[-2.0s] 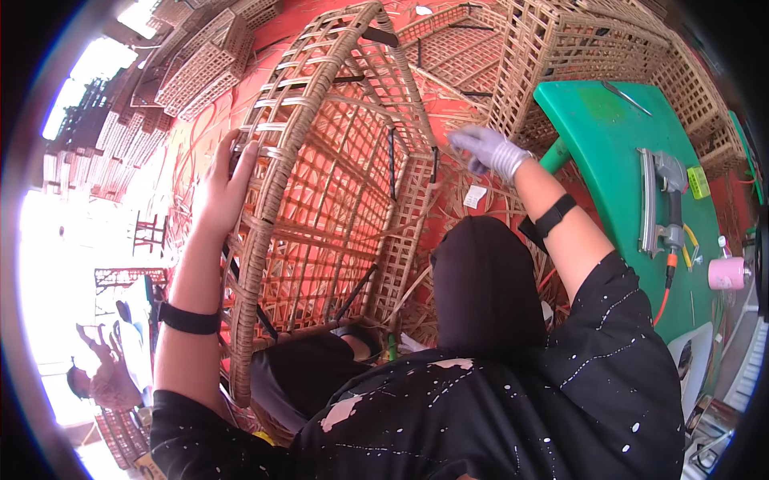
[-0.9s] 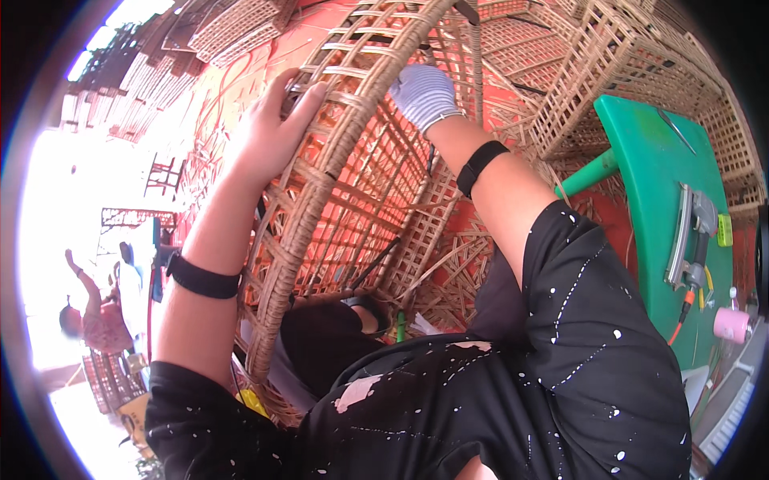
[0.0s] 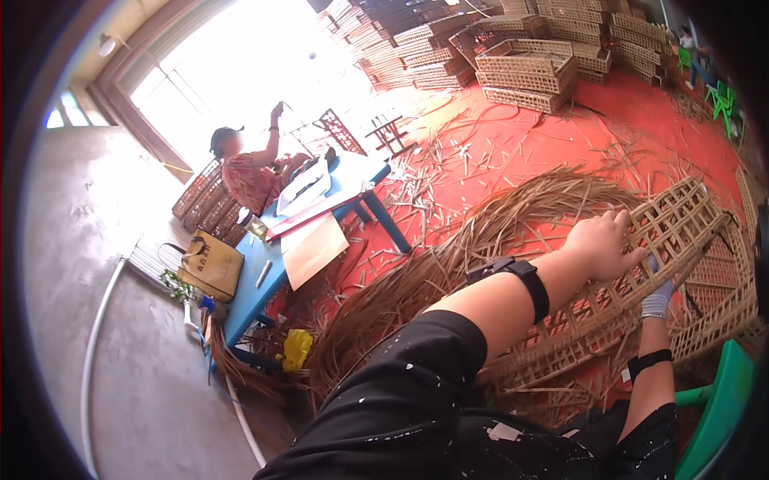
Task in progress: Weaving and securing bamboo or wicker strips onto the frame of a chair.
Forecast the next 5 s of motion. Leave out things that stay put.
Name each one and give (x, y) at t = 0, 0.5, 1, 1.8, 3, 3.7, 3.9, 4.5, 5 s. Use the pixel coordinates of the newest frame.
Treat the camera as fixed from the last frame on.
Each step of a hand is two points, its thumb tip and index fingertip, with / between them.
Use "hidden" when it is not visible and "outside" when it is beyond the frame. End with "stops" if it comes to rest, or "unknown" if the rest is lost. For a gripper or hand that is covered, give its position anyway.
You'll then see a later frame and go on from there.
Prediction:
woven wicker chair frame: (625, 288) (560, 280) (535, 273) (513, 303) (540, 304) (575, 313) (569, 316) (543, 318) (535, 302)
left hand: (640, 255)/(621, 211) (581, 241)/(568, 205) (505, 191)/(521, 170) (461, 212)/(461, 198) (443, 285)/(434, 280) (508, 292)/(521, 290) (507, 280)/(511, 282) (472, 341)/(478, 340) (477, 336)/(480, 335)
right hand: (647, 266)/(649, 268) (642, 320)/(638, 322) (633, 339)/(635, 335) (535, 321)/(538, 333) (612, 341)/(618, 344) (511, 365)/(520, 362) (498, 375)/(513, 371) (530, 408)/(530, 408) (556, 386)/(556, 386)

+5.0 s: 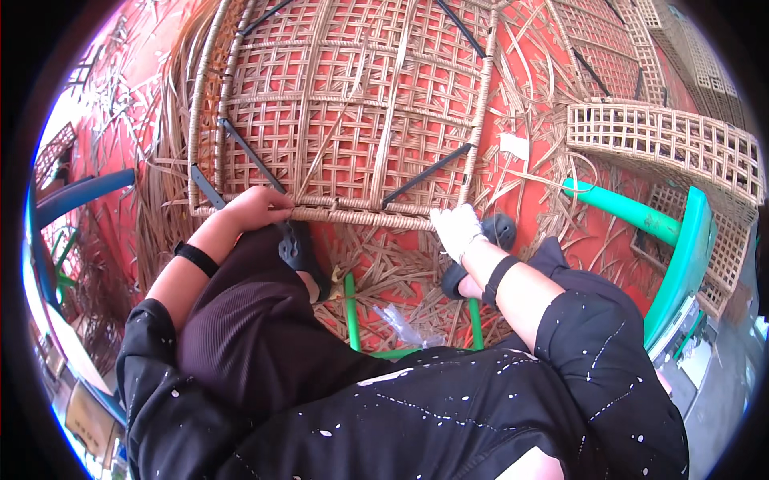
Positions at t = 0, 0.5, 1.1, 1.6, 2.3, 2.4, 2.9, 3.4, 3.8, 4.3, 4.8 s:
woven wicker chair frame: (348, 102) (356, 86) stops
left hand: (284, 218)/(287, 209) (198, 277)/(240, 266) (220, 290)/(281, 272) (428, 381)/(427, 310) (200, 479)/(215, 427) (185, 476)/(198, 432) (234, 422)/(228, 362) (143, 291)/(157, 269) (143, 298)/(153, 278) (158, 277)/(168, 259) (214, 218)/(214, 210)
right hand: (441, 222)/(440, 219) (581, 158)/(576, 124) (591, 364)/(602, 349) (600, 335)/(604, 320) (593, 317)/(595, 296) (591, 314)/(590, 294) (593, 308)/(596, 294) (593, 318)/(601, 307) (593, 322)/(603, 307) (468, 362)/(481, 315) (424, 272)/(430, 259)

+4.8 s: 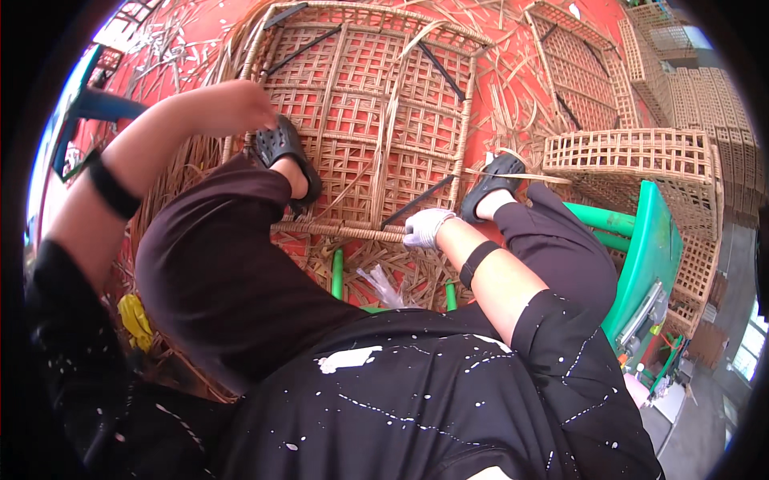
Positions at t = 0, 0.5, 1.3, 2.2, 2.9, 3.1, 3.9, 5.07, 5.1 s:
small paper note: (490, 158) (490, 158) (490, 158) (490, 158) (490, 158) (490, 158) (486, 163) (484, 182) (489, 188)
long wicker strip: (384, 162) (377, 169) (391, 183) (387, 190) (396, 194) (395, 194) (396, 200) (411, 129) (411, 129)
left hand: (269, 124)/(265, 125) (361, 224)/(356, 222) (378, 204)/(382, 215) (377, 211)/(375, 220) (378, 214)/(375, 225) (377, 214)/(373, 226) (381, 218)/(376, 233) (419, 161)/(410, 167) (441, 152)/(432, 162)
right hand: (410, 243)/(415, 237) (390, 257)/(401, 245) (393, 250)/(393, 244) (386, 245)/(387, 244) (390, 245)/(392, 236) (435, 178)/(438, 176) (482, 165)/(486, 163) (486, 173)/(474, 167) (489, 177)/(477, 170)

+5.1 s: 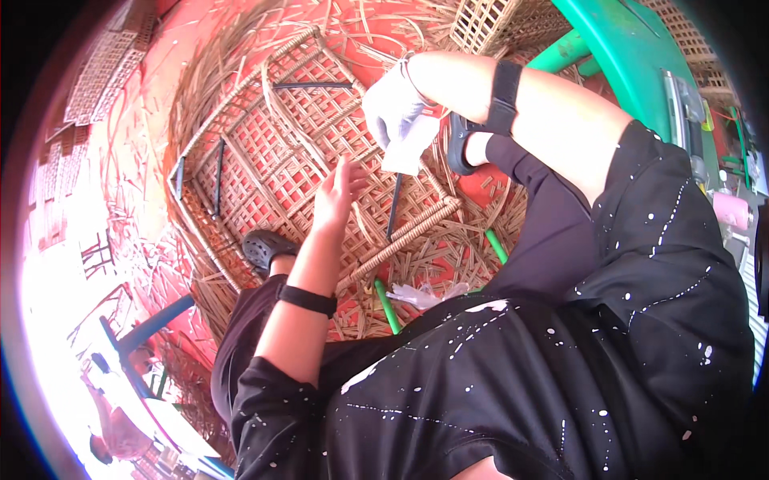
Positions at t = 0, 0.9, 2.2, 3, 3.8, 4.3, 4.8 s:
small paper note: (408, 146) (582, 443) (617, 434) (632, 409) (692, 219) (697, 193) (731, 269)
left hand: (347, 159)/(358, 166) (476, 385)/(432, 286) (548, 408)/(562, 377) (569, 411)/(581, 372) (543, 382)/(547, 342) unknown
right hand: (398, 138)/(387, 142) (625, 338)/(628, 381) (670, 413)/(680, 370) (678, 401)/(692, 365) (698, 206)/(695, 201) (701, 194)/(701, 190) (668, 58)/(646, 32)

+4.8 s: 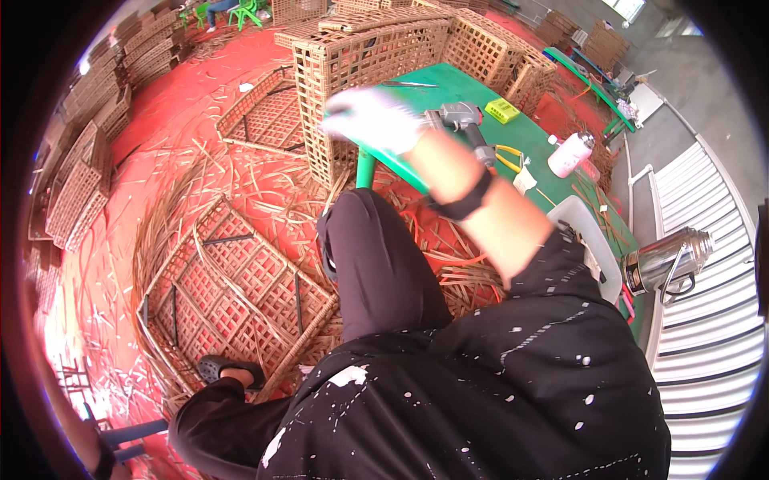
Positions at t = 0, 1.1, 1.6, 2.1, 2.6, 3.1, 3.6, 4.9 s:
long wicker strip: hidden (283, 325) (285, 323) (282, 327) (282, 317) (292, 311) (271, 313) (260, 318)
left hand: (45, 276)/(47, 255) (300, 342)/(303, 347) (301, 341)/(309, 344) (303, 339)/(308, 345) (293, 330)/(300, 335) (300, 334)/(304, 339) (284, 328)/(293, 332) (298, 347)/(302, 351)
right hand: (324, 128)/(329, 119) (325, 346)/(318, 335) (324, 347)/(318, 342) (311, 340)/(317, 341) (315, 341)/(315, 340) (318, 343)/(317, 342) (302, 319)/(308, 312) (259, 322)/(271, 328)

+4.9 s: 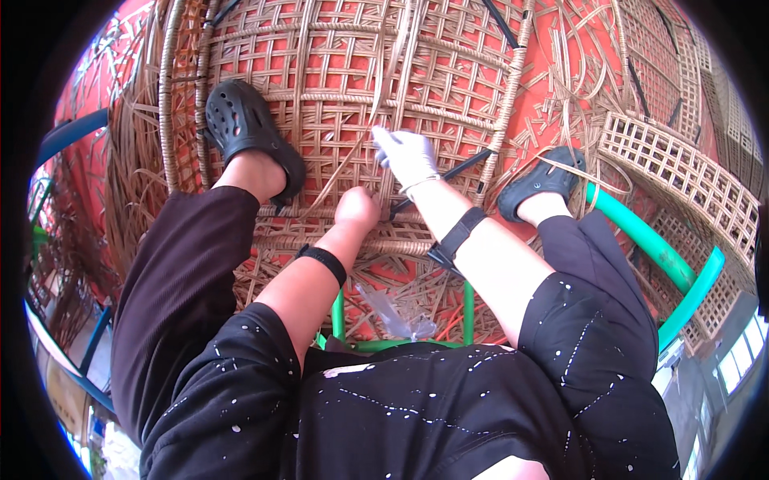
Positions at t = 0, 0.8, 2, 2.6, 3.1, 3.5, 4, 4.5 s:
long wicker strip: (379, 114) (395, 133) (389, 151) (389, 150) (391, 150) stops
right hand: (377, 130)/(378, 149) (388, 145)/(404, 145) (393, 186)/(380, 176) (392, 185)/(392, 178) (396, 178)/(394, 183) (397, 176)/(392, 181) (397, 175)/(398, 175) (406, 173)/(405, 177)

